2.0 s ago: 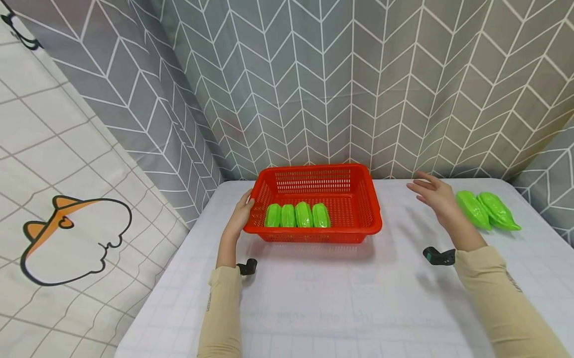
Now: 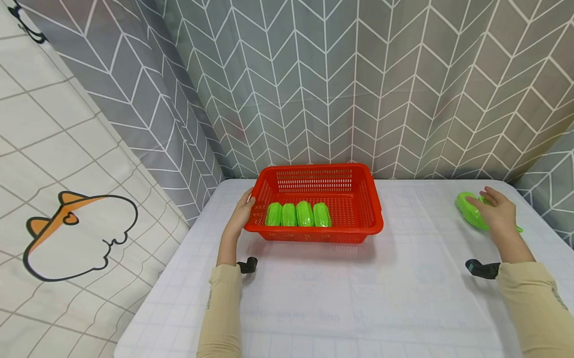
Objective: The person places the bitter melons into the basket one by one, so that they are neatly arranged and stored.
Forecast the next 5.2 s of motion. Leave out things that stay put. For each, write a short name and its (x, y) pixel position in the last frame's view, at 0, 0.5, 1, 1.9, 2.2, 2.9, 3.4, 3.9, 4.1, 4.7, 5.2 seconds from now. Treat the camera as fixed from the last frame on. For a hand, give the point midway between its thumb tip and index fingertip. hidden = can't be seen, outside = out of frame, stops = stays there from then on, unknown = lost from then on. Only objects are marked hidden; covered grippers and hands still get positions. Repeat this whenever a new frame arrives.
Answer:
green bitter melon: (472, 211) (472, 211) (468, 210) (464, 209) (461, 209) (447, 199) (430, 191) (418, 187) (414, 185) (396, 176) (376, 174)
right hand: (482, 190) (480, 191) (474, 197) (470, 205) (467, 203) (452, 194) (435, 187) (424, 183) (419, 180) (400, 172) (378, 171)

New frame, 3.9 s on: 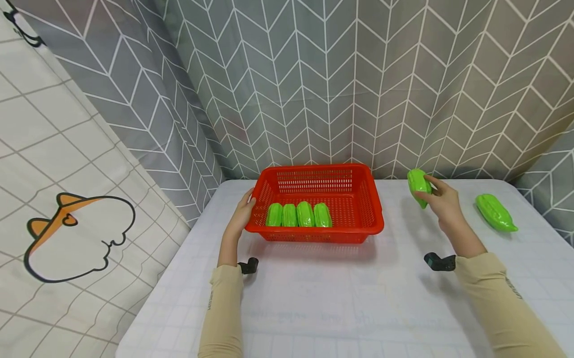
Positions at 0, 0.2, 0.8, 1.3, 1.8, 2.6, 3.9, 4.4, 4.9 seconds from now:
green bitter melon: (419, 186) (415, 184) (397, 175) (376, 174) (358, 177) (341, 189) (337, 208) stops
right hand: (424, 182) (419, 180) (400, 172) (379, 171) (360, 174) (339, 185) (334, 204) stops

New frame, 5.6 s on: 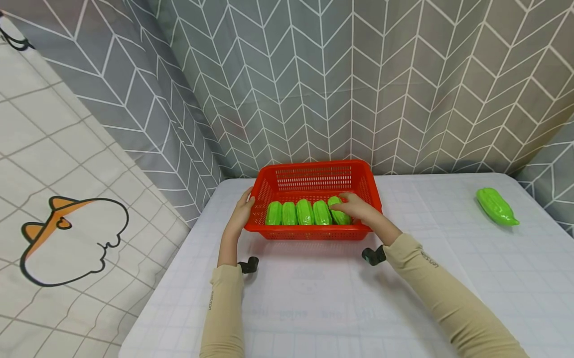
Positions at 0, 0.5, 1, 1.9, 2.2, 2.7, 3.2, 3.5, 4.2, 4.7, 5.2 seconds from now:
right hand: (335, 202) (336, 198) (340, 188) (353, 172) (360, 168) (377, 162) (398, 158) (409, 157) (437, 161) (459, 163) (479, 168)

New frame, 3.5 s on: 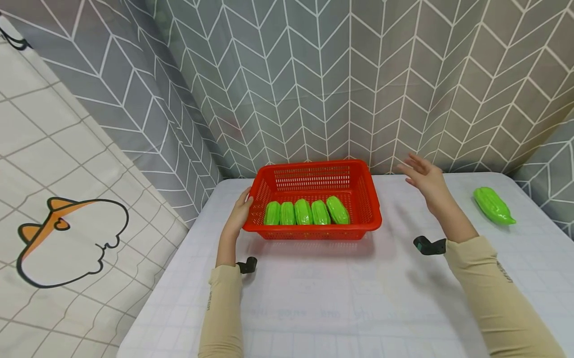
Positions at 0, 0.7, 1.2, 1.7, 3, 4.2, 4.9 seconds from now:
green bitter melon: (492, 205) (492, 205) (492, 205) (492, 205) (491, 205) (474, 195) (443, 181)
right hand: (407, 157) (435, 161) (457, 163) (476, 168) (505, 198) (484, 190) (454, 173)

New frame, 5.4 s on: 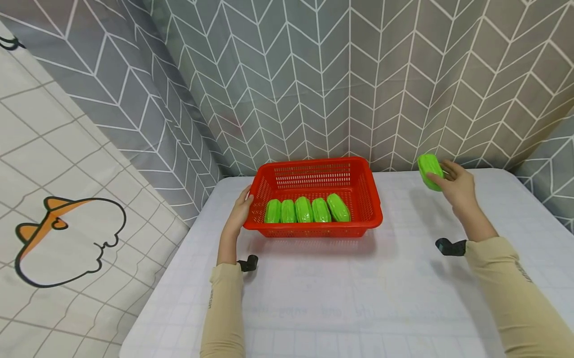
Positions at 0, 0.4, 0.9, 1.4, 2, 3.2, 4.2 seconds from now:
green bitter melon: (431, 172) (416, 169) (400, 169) (383, 167) (365, 170) (350, 189) hidden
right hand: (440, 164) (423, 162) (405, 161) (388, 160) (370, 164) (349, 183) unknown

